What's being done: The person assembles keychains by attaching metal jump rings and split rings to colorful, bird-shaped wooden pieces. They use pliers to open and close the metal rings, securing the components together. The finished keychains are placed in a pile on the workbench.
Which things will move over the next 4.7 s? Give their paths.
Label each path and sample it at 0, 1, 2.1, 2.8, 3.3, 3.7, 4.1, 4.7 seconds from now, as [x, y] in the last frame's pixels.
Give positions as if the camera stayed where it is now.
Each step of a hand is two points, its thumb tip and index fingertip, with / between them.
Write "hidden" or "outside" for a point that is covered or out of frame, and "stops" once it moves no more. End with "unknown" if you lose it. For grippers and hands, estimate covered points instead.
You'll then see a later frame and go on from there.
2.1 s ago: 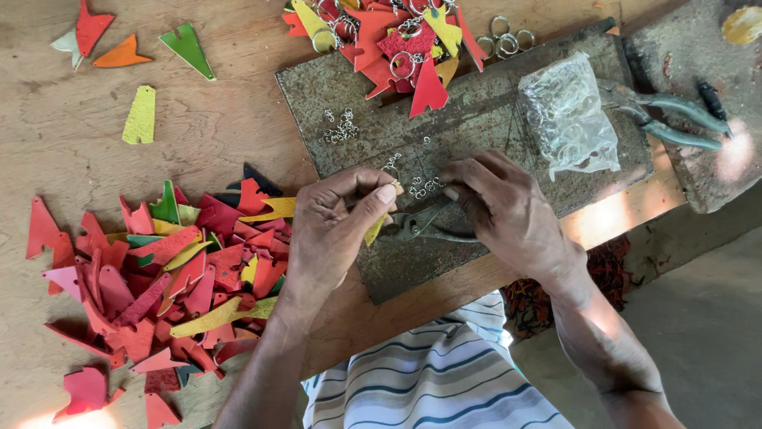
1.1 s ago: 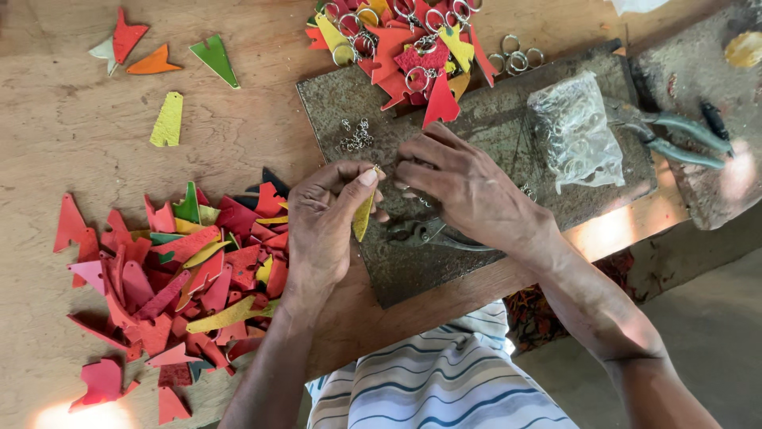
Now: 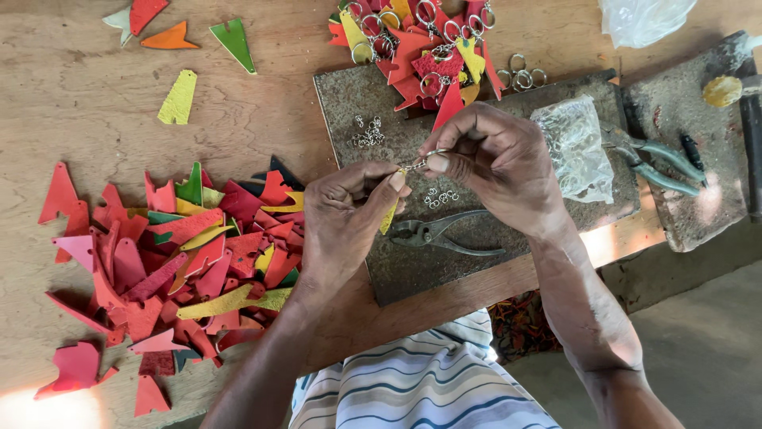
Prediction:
pale yellow bird-shaped piece: [388, 214] [414, 189] hidden [413, 188] [410, 187] [408, 189] [406, 184] [400, 191]
dark metal slip-joint pliers: [433, 232] [433, 232] [433, 242] [449, 206] [446, 206] [444, 206] [449, 204] [440, 206]
left hand: [398, 181]/[404, 173] [412, 197]/[425, 190] [405, 188]/[406, 172] [410, 198]/[409, 178] [408, 196]/[406, 177] [404, 198]/[403, 176] [404, 197]/[403, 172] [400, 200]/[397, 187]
right hand: [434, 161]/[442, 149] [417, 184]/[427, 177] [468, 271]/[463, 226] [476, 230]/[460, 202] [471, 232]/[453, 196] [469, 232]/[453, 193] [471, 230]/[456, 206] [470, 233]/[445, 189]

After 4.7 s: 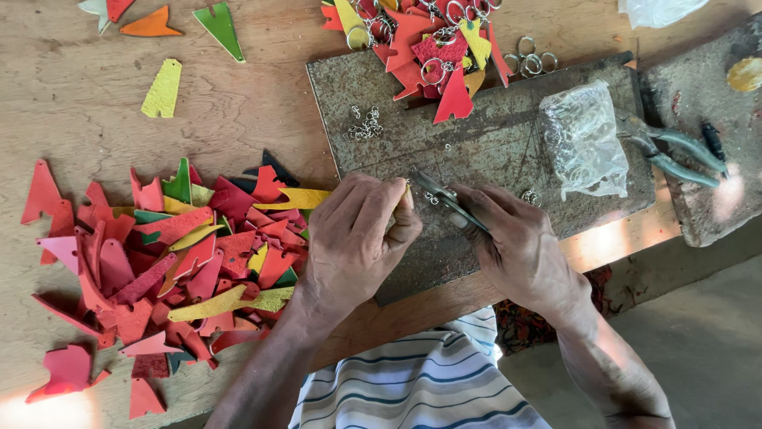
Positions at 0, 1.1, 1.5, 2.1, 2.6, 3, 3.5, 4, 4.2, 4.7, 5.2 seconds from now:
pale yellow bird-shaped piece: [405, 185] [387, 212] [385, 218] hidden hidden hidden [397, 229] [384, 223] [383, 224] hidden hidden
dark metal slip-joint pliers: [446, 199] [440, 198] [452, 191] [469, 187] [471, 190] [472, 193] [473, 198] [498, 182] [487, 197] [482, 168] [469, 154]
left hand: [405, 194]/[402, 180] [408, 204]/[399, 192] [413, 194]/[410, 174] [410, 213]/[417, 189] [415, 216]/[413, 207] [415, 220]/[407, 220] [424, 221]/[413, 228] [433, 210]/[438, 211] [434, 217]/[442, 214] [417, 208]/[427, 177] [419, 214]/[428, 185]
right hand: [477, 229]/[453, 183] [475, 217]/[457, 187] [478, 197]/[473, 178] [490, 210]/[474, 167] [498, 206]/[475, 168] [498, 190]/[485, 168] [487, 184]/[489, 172] [521, 179]/[507, 165] [510, 190]/[496, 168] [458, 212]/[459, 206] [445, 194]/[438, 191]

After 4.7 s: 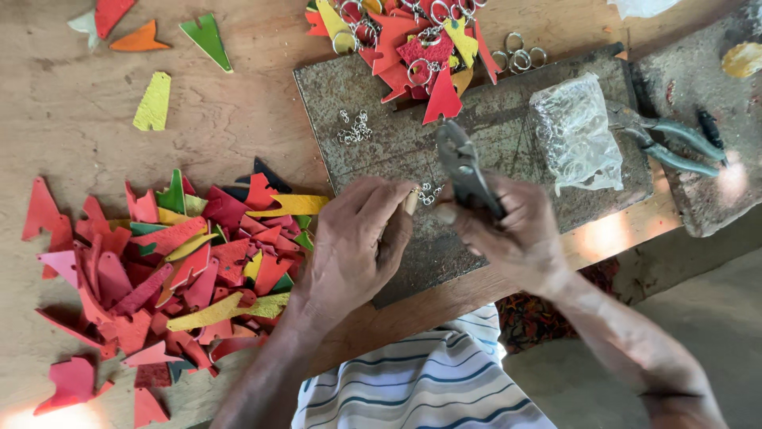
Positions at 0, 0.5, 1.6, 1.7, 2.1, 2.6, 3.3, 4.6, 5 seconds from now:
pale yellow bird-shaped piece: hidden hidden [416, 214] [419, 219] [425, 228] [427, 230] [427, 230] [400, 226] [436, 118]
dark metal slip-joint pliers: [466, 170] [461, 158] [465, 192] [458, 214] [448, 221] [451, 220] [447, 222] [423, 243] [423, 243]
golden yellow bird-shaped piece: [294, 205] [294, 205] [294, 205] [294, 205] [294, 205] [294, 205] [294, 205] [294, 205] [324, 213]
split key ring with chain: hidden hidden hidden hidden hidden hidden hidden [427, 225] [405, 82]
left hand: [404, 213]/[410, 183] [406, 219]/[413, 190] [405, 231]/[410, 208] [409, 234]/[413, 214] [416, 240]/[418, 220] [422, 249]/[423, 222] [424, 244]/[424, 222] [414, 239]/[412, 196] [319, 236]/[324, 199]
right hand: [446, 215]/[447, 209] [431, 198]/[424, 195] [449, 189]/[457, 180] [465, 205]/[452, 174] [442, 202]/[449, 174] [435, 181]/[448, 176] [426, 183]/[439, 175] [452, 227]/[447, 212] [489, 123]/[484, 108]

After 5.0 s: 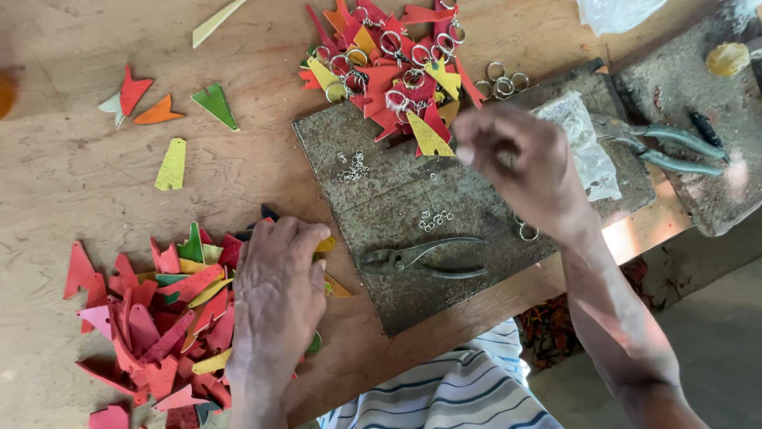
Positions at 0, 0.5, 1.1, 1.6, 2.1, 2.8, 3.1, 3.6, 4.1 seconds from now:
golden yellow bird-shaped piece: [324, 243] [317, 235] [374, 234] [371, 236] [371, 242] [394, 253] [356, 237] [354, 241] [359, 247]
small metal jump ring: [433, 176] [422, 177] [407, 210] [402, 216] [404, 225] [408, 239] hidden hidden hidden
left hand: [322, 265]/[323, 230] [318, 246]/[309, 227] [381, 239]/[387, 212] [383, 235]/[384, 211] [386, 238]/[388, 222] [391, 254]/[397, 240] [367, 231]/[371, 220] [366, 234]/[367, 222] [376, 237]/[377, 232]
right hand: [468, 143]/[461, 131] [434, 180]/[428, 170] [433, 215]/[410, 204] [414, 214]/[414, 185] [411, 227]/[411, 195] [414, 237]/[410, 206] [415, 211]/[410, 198] [458, 235]/[440, 233] [451, 221]/[442, 216]

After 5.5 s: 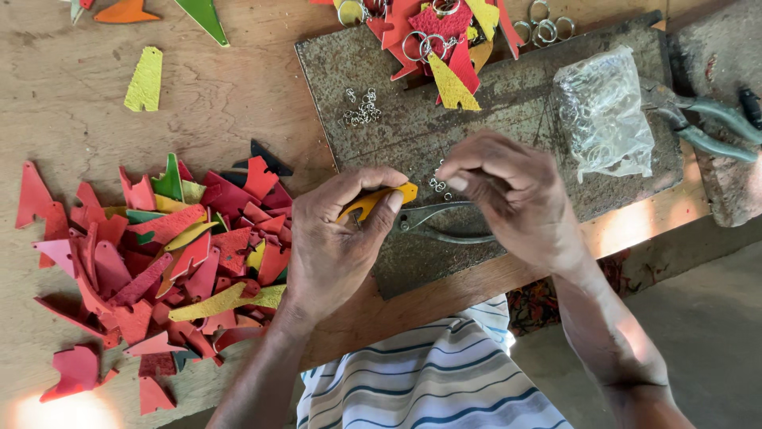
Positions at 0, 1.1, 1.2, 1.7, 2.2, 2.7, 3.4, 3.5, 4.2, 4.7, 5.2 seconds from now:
golden yellow bird-shaped piece: [379, 201] [368, 210] [369, 216] [377, 217] [407, 211] [375, 222] [372, 218] [372, 216] [363, 205] stops
small metal jump ring: [442, 178] [402, 190] [407, 202] [417, 207] [415, 210] [405, 216] [409, 213] [409, 210] [405, 197] stops
left hand: [397, 195]/[400, 183] [395, 200]/[386, 195] [399, 209]/[392, 198] [407, 215]/[407, 202] [407, 223]/[402, 207] [400, 230]/[395, 218] [405, 226]/[400, 212] [403, 221]/[399, 210] [391, 196]/[398, 184] [393, 203]/[396, 183] [400, 205]/[399, 189]
right hand: [453, 179]/[448, 176] [409, 201]/[410, 186] [415, 206]/[414, 191] [424, 210]/[428, 199] [429, 212]/[432, 204] [411, 226]/[415, 208] [413, 220]/[421, 200] [413, 216]/[424, 199] [417, 203]/[422, 188] [414, 193]/[420, 180] [407, 195]/[417, 187]

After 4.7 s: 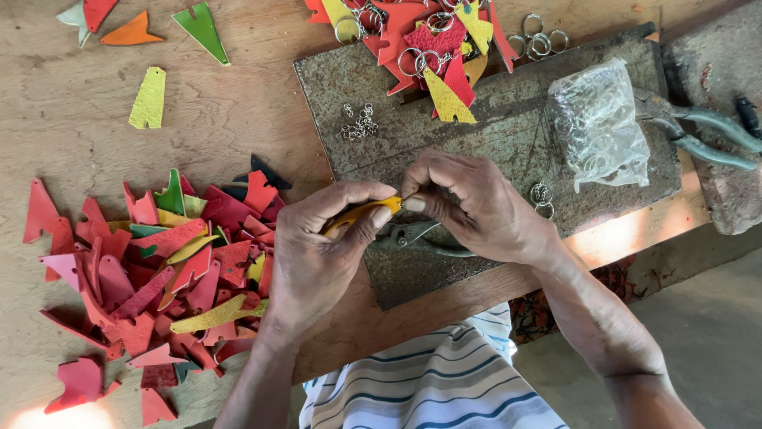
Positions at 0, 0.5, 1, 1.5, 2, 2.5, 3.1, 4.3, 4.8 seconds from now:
golden yellow bird-shaped piece: [363, 213] [364, 217] [366, 226] [368, 229] [378, 232] hidden hidden [413, 206] [423, 209]
small metal jump ring: [402, 203] [402, 206] [402, 221] [403, 224] [408, 239] [409, 229] [411, 217] [462, 194] [460, 198]
left hand: [387, 215]/[390, 196] [394, 216]/[392, 202] [394, 232]/[394, 216] [400, 231]/[396, 219] [394, 245]/[399, 231] [400, 236]/[399, 224] [395, 236]/[405, 225] [457, 209]/[471, 195] [451, 202]/[456, 198]
right hand: [408, 204]/[414, 192] [401, 207]/[411, 199] [410, 228]/[413, 213] [409, 228]/[416, 216] [409, 239]/[412, 229] [410, 227]/[408, 225] [411, 225]/[419, 210] [481, 198]/[476, 196] [569, 187]/[570, 175]

